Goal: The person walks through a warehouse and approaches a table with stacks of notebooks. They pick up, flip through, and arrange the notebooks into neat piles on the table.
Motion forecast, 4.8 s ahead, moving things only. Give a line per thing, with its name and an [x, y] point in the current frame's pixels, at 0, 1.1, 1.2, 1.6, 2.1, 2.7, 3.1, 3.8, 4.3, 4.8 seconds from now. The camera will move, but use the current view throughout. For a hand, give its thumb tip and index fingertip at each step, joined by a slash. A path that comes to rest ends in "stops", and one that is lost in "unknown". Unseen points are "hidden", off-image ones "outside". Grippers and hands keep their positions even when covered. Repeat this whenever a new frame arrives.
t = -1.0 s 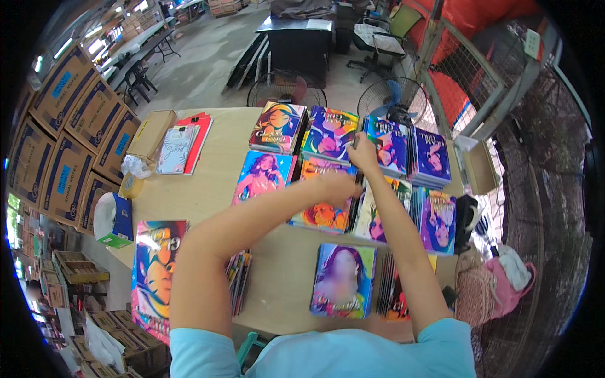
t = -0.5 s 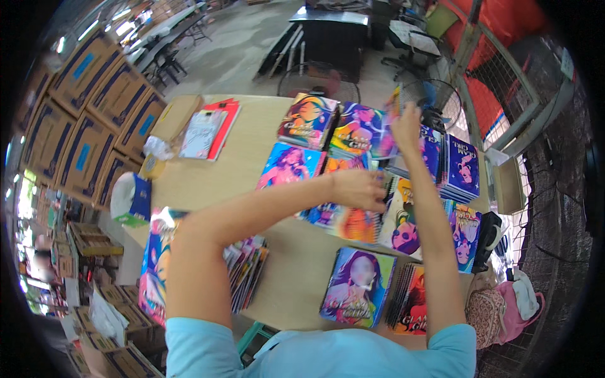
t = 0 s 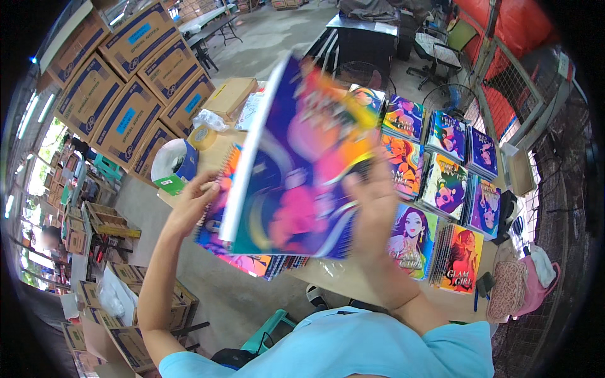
purple and yellow swirl Glam Girl notebook: [302, 163] [274, 206] [274, 206] [274, 206] hidden hidden hidden hidden hidden hidden
white and green notebook with woman in sunglasses: [444, 187] [444, 187] [444, 187] [444, 185] [260, 209] hidden hidden hidden hidden hidden
blue and teal Glam Girl notebook: [447, 135] [447, 135] [447, 135] [439, 136] [431, 135] [248, 209] [248, 209] [248, 209] hidden hidden
lilac notebook with blue-haired woman: [485, 206] [485, 206] [485, 206] [485, 206] [485, 206] [485, 206] [485, 206] [495, 198] [241, 199] hidden
dark purple Glam Girl notebook: [483, 150] [483, 150] [483, 150] [483, 150] [483, 150] [483, 150] [483, 150] [479, 151] [472, 131] [257, 201]
left hand: [219, 184]/[224, 174] [441, 210]/[453, 200] [445, 209]/[456, 203] [462, 197]/[469, 195] [235, 170]/[230, 153] [215, 318]/[224, 280] [476, 249]/[483, 238] [492, 204]/[498, 197] [220, 182]/[220, 157] [196, 200]/[214, 178]
right hand: [351, 177]/[376, 134] [451, 162]/[455, 160] [452, 158]/[457, 158] [449, 138]/[463, 134] [468, 139]/[485, 117] [401, 221]/[422, 200] [506, 206]/[509, 201] [483, 158]/[492, 145] [490, 141]/[500, 114] [281, 218]/[322, 186]

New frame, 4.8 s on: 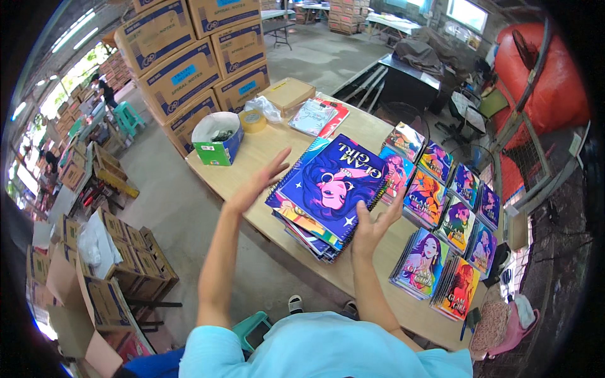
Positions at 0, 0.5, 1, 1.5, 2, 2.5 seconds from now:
dark purple Glam Girl notebook: [336, 184] [345, 174] [345, 174] [345, 174] hidden hidden
green and blue notebook with purple-haired woman: [422, 262] [422, 262] [422, 262] [440, 239] [329, 174] hidden
red and yellow Glam Girl notebook: [458, 288] [458, 288] [458, 288] [461, 284] [472, 229] [361, 167]
left hand: [281, 165]/[295, 154] [270, 213]/[265, 184] [374, 285]/[378, 265] [428, 253]/[426, 237] [311, 158]/[306, 143] [285, 209]/[317, 185]
right hand: [356, 203]/[395, 186] [390, 183]/[404, 170] [445, 256]/[454, 252] [439, 294]/[464, 284] [475, 265]/[477, 250] [450, 178]/[446, 159]

